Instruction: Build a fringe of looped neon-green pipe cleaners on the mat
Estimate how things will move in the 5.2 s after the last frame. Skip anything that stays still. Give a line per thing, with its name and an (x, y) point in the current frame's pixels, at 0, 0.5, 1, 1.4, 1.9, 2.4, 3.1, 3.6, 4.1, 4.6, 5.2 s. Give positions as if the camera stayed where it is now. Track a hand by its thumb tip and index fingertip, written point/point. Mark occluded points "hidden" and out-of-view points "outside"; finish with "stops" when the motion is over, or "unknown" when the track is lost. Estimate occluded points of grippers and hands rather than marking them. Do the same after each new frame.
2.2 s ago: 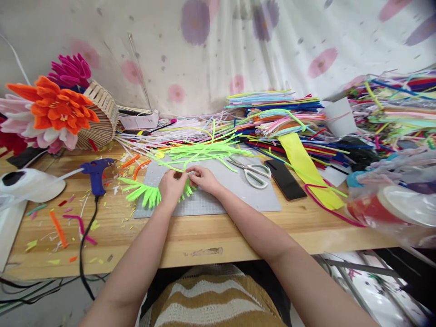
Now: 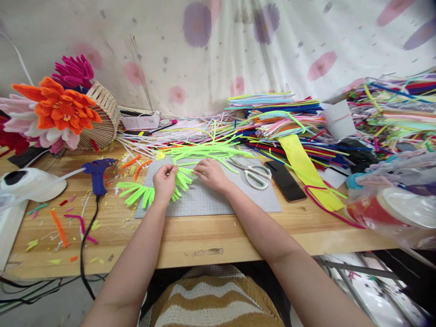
neon-green pipe cleaner fringe: (151, 194) (152, 194) (150, 195) (169, 196) (170, 195) (168, 195) (150, 196) (150, 195) (150, 195) (151, 195) (154, 194)
left hand: (178, 167)/(176, 167) (179, 166)/(177, 168) (177, 166)/(174, 166) (183, 167)/(179, 168) (183, 167)/(181, 170) (184, 169)/(179, 169) (177, 166)/(173, 166) (177, 165)/(174, 163) (182, 170)/(179, 172) (180, 168)/(179, 169) (188, 172)/(186, 174)
right hand: (194, 173)/(193, 174) (195, 176)/(193, 182) (199, 173)/(194, 167) (194, 179)/(194, 177) (195, 176)/(198, 176) (194, 175)/(194, 180) (192, 171)/(192, 178) (190, 174)/(193, 181) (190, 175)/(189, 177) (189, 177)/(188, 182) (191, 173)/(191, 175)

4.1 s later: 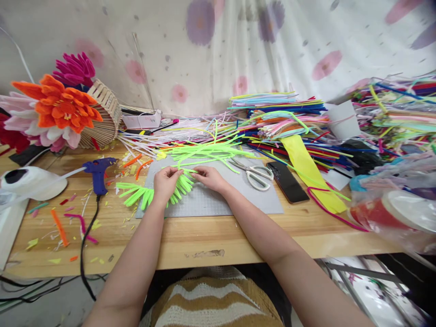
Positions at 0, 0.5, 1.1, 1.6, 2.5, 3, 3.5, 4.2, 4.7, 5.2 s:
neon-green pipe cleaner fringe: (151, 195) (152, 195) (155, 194) (155, 193) (168, 194) (162, 195) (162, 195) (168, 194) (170, 194) (165, 193)
blue hot glue gun: (99, 171) (99, 171) (99, 171) (99, 171) (99, 171) (97, 170) (97, 149) (211, 164) stops
left hand: (183, 170)/(180, 172) (182, 168)/(180, 169) (190, 172)/(187, 174) (186, 170)/(184, 173) (176, 171)/(171, 163) (108, 181)/(96, 183) (117, 166)/(98, 164) (176, 161)/(175, 162) (177, 159)/(179, 165) (158, 161)/(158, 166)
right hand: (192, 175)/(190, 177) (190, 177)/(189, 183) (192, 173)/(192, 175) (194, 172)/(192, 170) (199, 171)/(196, 169) (200, 171)/(197, 170) (196, 172)/(194, 171) (209, 171)/(203, 171) stops

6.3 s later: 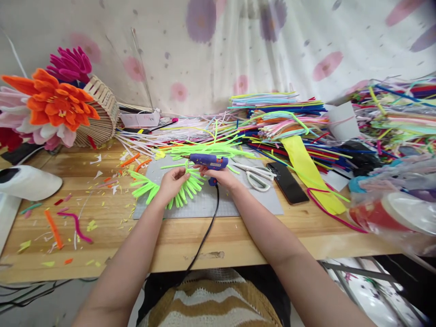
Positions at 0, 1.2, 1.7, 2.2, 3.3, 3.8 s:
neon-green pipe cleaner fringe: (172, 196) (150, 193) stops
left hand: (192, 175)/(189, 172) (183, 176)/(183, 174) stops
right hand: (204, 172)/(202, 171) (209, 179)/(209, 179) (209, 179)/(211, 181) stops

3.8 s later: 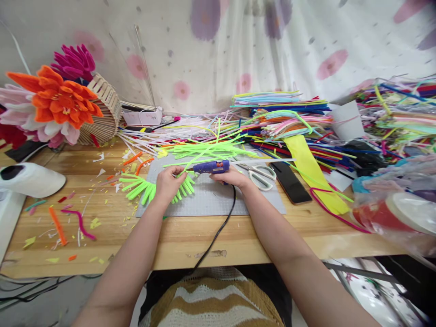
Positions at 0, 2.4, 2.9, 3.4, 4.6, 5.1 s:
neon-green pipe cleaner fringe: (153, 191) (163, 193) (163, 193) (163, 193) (160, 191) (159, 191)
blue hot glue gun: (213, 168) (96, 160) (101, 162) stops
left hand: (185, 173)/(184, 171) (104, 172)/(105, 174) (106, 177)/(105, 177) (125, 172)/(123, 169) (193, 176)/(190, 169) (192, 173)/(189, 169)
right hand: (212, 178)/(216, 179) (210, 163)/(209, 161) (205, 168)/(203, 168) (196, 167)/(192, 165) (195, 175)/(197, 177) (195, 176)/(198, 178)

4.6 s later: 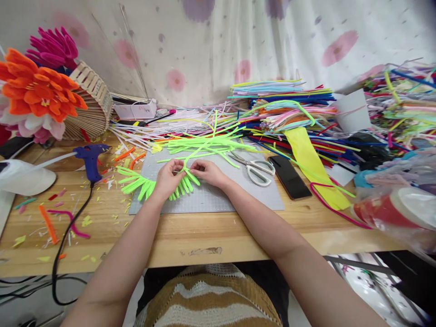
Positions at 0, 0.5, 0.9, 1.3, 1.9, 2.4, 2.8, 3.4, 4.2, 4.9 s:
neon-green pipe cleaner fringe: (153, 188) (152, 188) (151, 188) (151, 188) (169, 188) (156, 186) (152, 187) (152, 186) (152, 185) (168, 188)
left hand: (187, 172)/(185, 165) (186, 169)/(184, 165) (186, 169)/(177, 162) (187, 169)/(178, 163) (184, 162)/(183, 164) (182, 161)/(183, 162) (180, 161)/(179, 163) (180, 160)/(179, 163) (183, 161)/(182, 164) (182, 163)/(182, 164)
right hand: (189, 171)/(192, 173) (190, 172)/(193, 174) (190, 170)/(191, 174) (189, 171)/(193, 175) (193, 165)/(193, 171) (196, 166)/(195, 166) (195, 166)/(193, 156) (192, 170)/(192, 169) (193, 169)/(191, 172) (193, 168)/(191, 172)

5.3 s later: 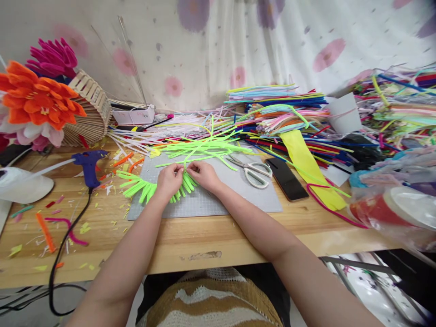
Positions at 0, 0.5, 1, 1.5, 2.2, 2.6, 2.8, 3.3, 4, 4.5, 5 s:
neon-green pipe cleaner fringe: (153, 190) (153, 189) (154, 188) (166, 194) (166, 196) (168, 196) (168, 196) (168, 196) (152, 191) (166, 195) (165, 195)

